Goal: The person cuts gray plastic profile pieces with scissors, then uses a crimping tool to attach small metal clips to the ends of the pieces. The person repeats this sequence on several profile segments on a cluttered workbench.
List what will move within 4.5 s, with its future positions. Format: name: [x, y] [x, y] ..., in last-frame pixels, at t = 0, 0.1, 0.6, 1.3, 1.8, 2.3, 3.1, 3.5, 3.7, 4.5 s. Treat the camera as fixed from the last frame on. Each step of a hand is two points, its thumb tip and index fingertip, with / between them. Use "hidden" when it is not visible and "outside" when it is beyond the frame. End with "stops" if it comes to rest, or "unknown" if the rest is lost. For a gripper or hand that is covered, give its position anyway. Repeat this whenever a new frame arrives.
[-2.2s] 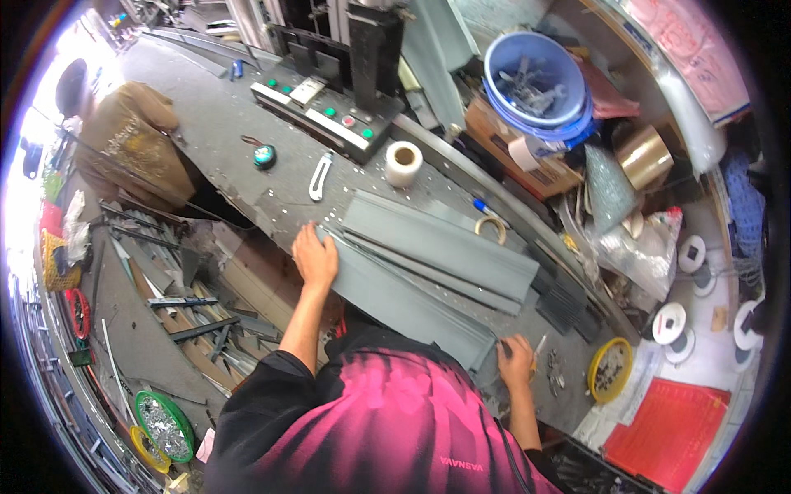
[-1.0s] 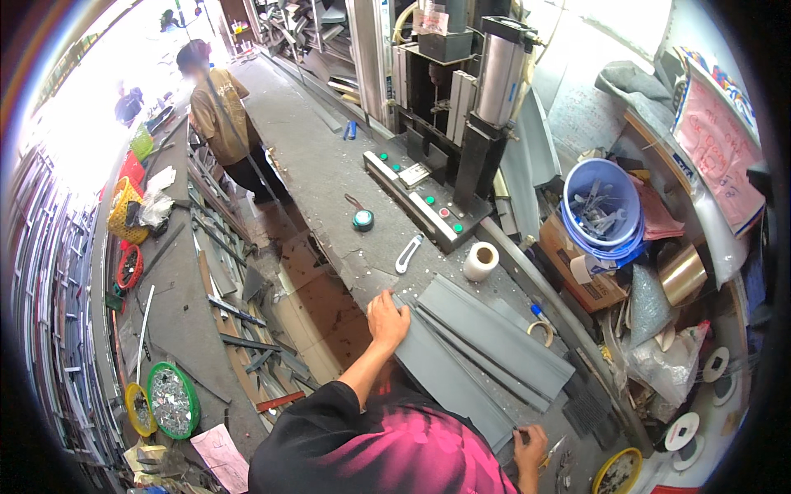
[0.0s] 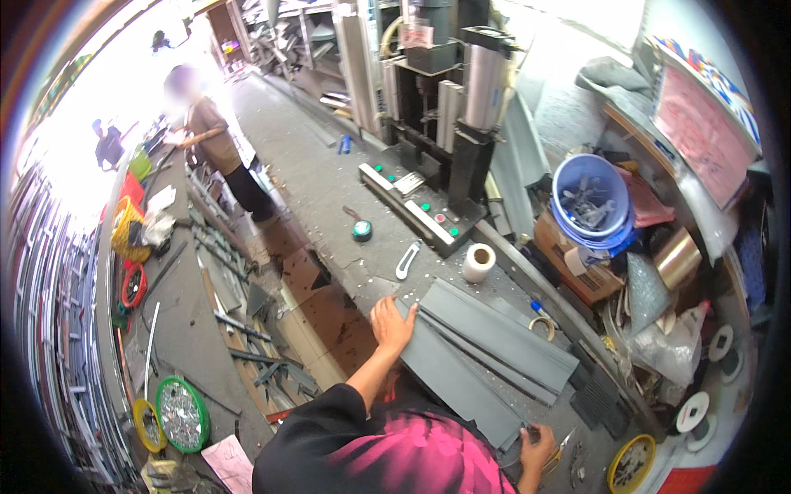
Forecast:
yellow-handled scissors: [559, 452] [559, 452] [561, 445] [529, 462] [510, 443] [503, 438] [487, 433] [488, 440] [505, 476] [560, 464]
gray plastic profile piece: [457, 380] [461, 385] [461, 385] [461, 385] [452, 381] [448, 373] [468, 396] [470, 401] [475, 402] [458, 384]
thin flexible gray plastic strip: hidden hidden [511, 448] [511, 448] [511, 448] [511, 448] [511, 448] [511, 448] [516, 445] [532, 435]
left hand: [416, 308]/[393, 296] [422, 311]/[399, 289] [460, 426]/[501, 398] [464, 422]/[505, 402] [464, 424]/[505, 407] [461, 419]/[502, 404] [520, 420]/[518, 419] [530, 423]/[529, 421] [526, 419]/[530, 415] [468, 414]/[508, 388]
right hand: [525, 431]/[533, 430] [542, 432]/[549, 433] [548, 448]/[558, 452] [511, 468]/[509, 468] [505, 441]/[483, 457] [495, 429]/[477, 451] [480, 428]/[475, 440] [476, 438]/[477, 446] [491, 475]/[487, 485] [533, 453]/[522, 453]

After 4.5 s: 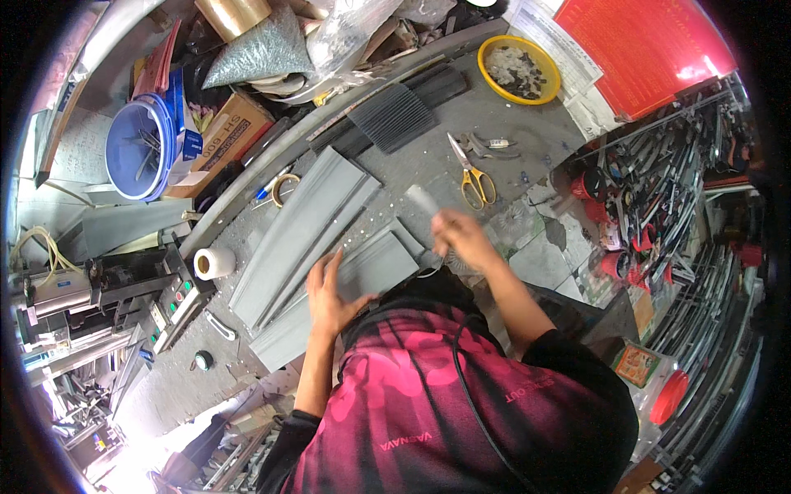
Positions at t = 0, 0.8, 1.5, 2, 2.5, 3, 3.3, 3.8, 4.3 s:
gray plastic profile piece: [331, 300] [322, 284] [331, 275] [330, 282] [332, 278] [337, 282] [338, 280] [343, 279] [345, 280]
thin flexible gray plastic strip: [424, 201] [537, 232] [594, 311] [605, 223] [645, 216] [408, 219] [404, 210] [393, 213] [386, 226]
left hand: [368, 292]/[339, 249] [323, 301]/[308, 294] [334, 273]/[315, 253] [343, 277]/[320, 252] [336, 255]/[326, 246] [356, 239]/[353, 229] [357, 237]/[356, 227] [350, 236]/[350, 234] [355, 241]/[355, 239]
right hand: [437, 218]/[435, 229] [624, 205]/[615, 207] [744, 209]/[743, 200] [735, 221]/[729, 207] [748, 247]/[744, 213] [418, 222]/[419, 211] [409, 216]/[411, 207] [404, 216]/[404, 211] [401, 225]/[400, 217]

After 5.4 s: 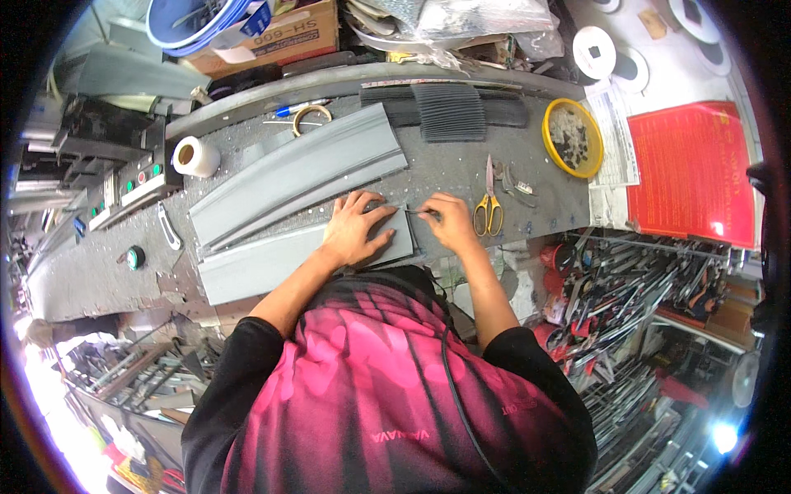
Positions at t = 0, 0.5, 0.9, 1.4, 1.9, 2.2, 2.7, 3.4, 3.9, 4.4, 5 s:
yellow-handled scissors: [488, 200] [488, 200] [488, 200] [488, 200] [488, 200] [488, 200] [488, 200] [493, 194] [492, 193] [432, 265] [417, 232]
thin flexible gray plastic strip: [417, 212] [426, 209] [433, 207] [431, 206] [428, 203] [426, 206] [431, 203] [448, 218] stops
left hand: [390, 235]/[393, 211] [396, 233]/[398, 210] [397, 232]/[399, 209] [400, 230]/[401, 208] [400, 228]/[400, 206] [401, 229]/[400, 207] [404, 234]/[401, 206] [398, 257]/[400, 204] [394, 259]/[394, 209] [386, 255]/[394, 208] [389, 250]/[402, 208]
right hand: [419, 217]/[420, 209] [433, 213]/[432, 205] [434, 212]/[431, 204] [444, 211]/[441, 203] [443, 206]/[440, 199] [439, 208]/[439, 201] [443, 208]/[440, 200] [484, 197]/[495, 194] [486, 210]/[496, 203] [424, 265]/[428, 286] [400, 235]/[414, 264]

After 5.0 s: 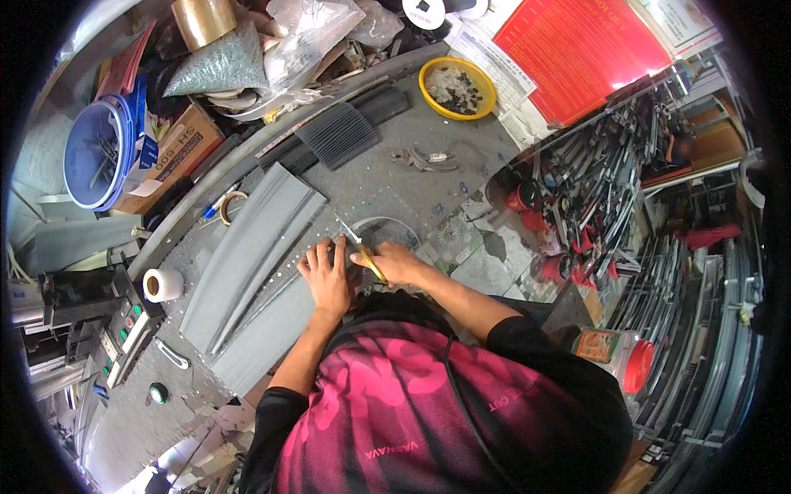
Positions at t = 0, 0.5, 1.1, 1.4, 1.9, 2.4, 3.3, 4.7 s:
yellow-handled scissors: [362, 248] [380, 249] [381, 232] [383, 247] [395, 244] [387, 253] [381, 187] [398, 242]
gray plastic profile piece: [279, 321] [283, 318] [283, 316] [287, 312] [287, 301] [284, 289] [290, 321] [296, 300]
left hand: [354, 276]/[341, 236] [360, 278]/[339, 235] [352, 282]/[328, 241] [349, 286]/[321, 243] [341, 279]/[310, 237] [327, 268]/[292, 223] [214, 409]/[212, 373] [345, 291]/[319, 249]
right hand: [351, 259]/[380, 276] [372, 255]/[388, 270] [378, 248]/[393, 252] [376, 273]/[384, 268] [379, 268]/[392, 266] [375, 266]/[388, 261] [375, 199]/[388, 205] [374, 264]/[390, 262]

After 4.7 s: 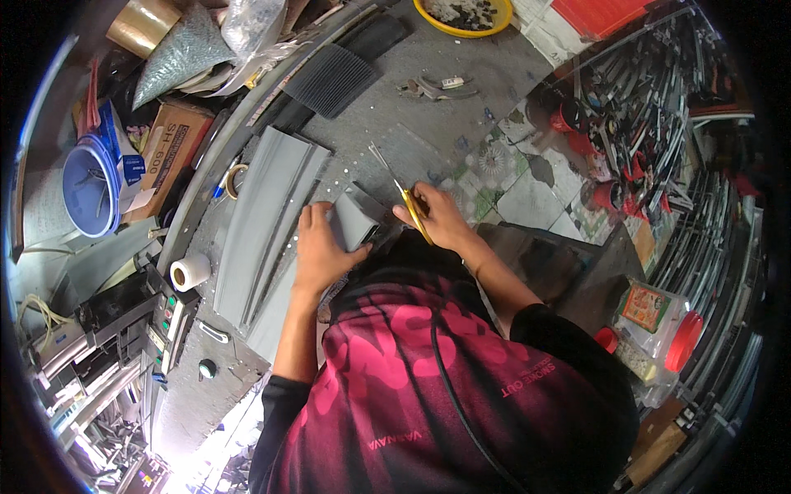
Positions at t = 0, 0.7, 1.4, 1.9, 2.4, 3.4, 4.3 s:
yellow-handled scissors: [404, 194] [371, 233] [378, 256] [377, 263] [383, 266] [338, 223] [366, 207]
gray plastic profile piece: [311, 266] [311, 291] [317, 293] [324, 299] [325, 305] [226, 369] [164, 351]
left hand: [363, 248]/[328, 207] [348, 300]/[321, 230] [356, 298]/[324, 232] [360, 303]/[330, 241] [358, 312]/[331, 252] [266, 335]/[233, 290] [227, 329]/[180, 272]
right hand: [390, 215]/[411, 208] [378, 245]/[392, 230] [384, 281]/[396, 249] [395, 283]/[410, 251] [398, 275]/[414, 249] [330, 242]/[346, 244] [345, 214]/[360, 215]

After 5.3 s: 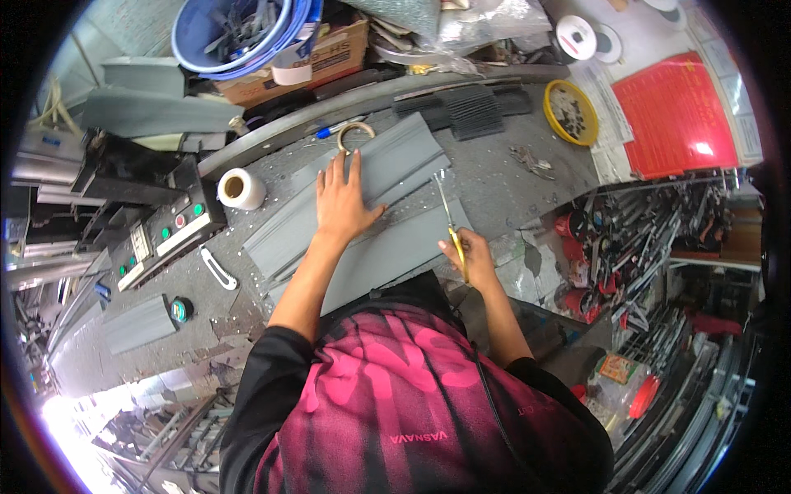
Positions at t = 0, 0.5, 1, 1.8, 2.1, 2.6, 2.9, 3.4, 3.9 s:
yellow-handled scissors: [452, 231] [467, 256] [519, 254] [573, 234] [571, 232] [614, 224] [668, 187] [667, 163] [659, 163]
gray plastic profile piece: [346, 191] [368, 163] [521, 60] [561, 120] [558, 122] [595, 142] [608, 149] [621, 160] [616, 162]
left hand: [376, 206]/[352, 155] [381, 191]/[358, 138] [562, 148]/[533, 64] [593, 179]/[586, 103] [599, 179]/[580, 90] [618, 209]/[624, 113] [628, 213]/[636, 121] [629, 217]/[645, 133] [627, 224]/[643, 146]
right hand: [439, 244]/[455, 252] [453, 262]/[462, 272] [505, 255]/[505, 267] [561, 238]/[563, 248] [559, 237]/[563, 245] [602, 234]/[610, 224] [655, 221]/[668, 196] [656, 189]/[679, 170] [672, 188]/[683, 181]

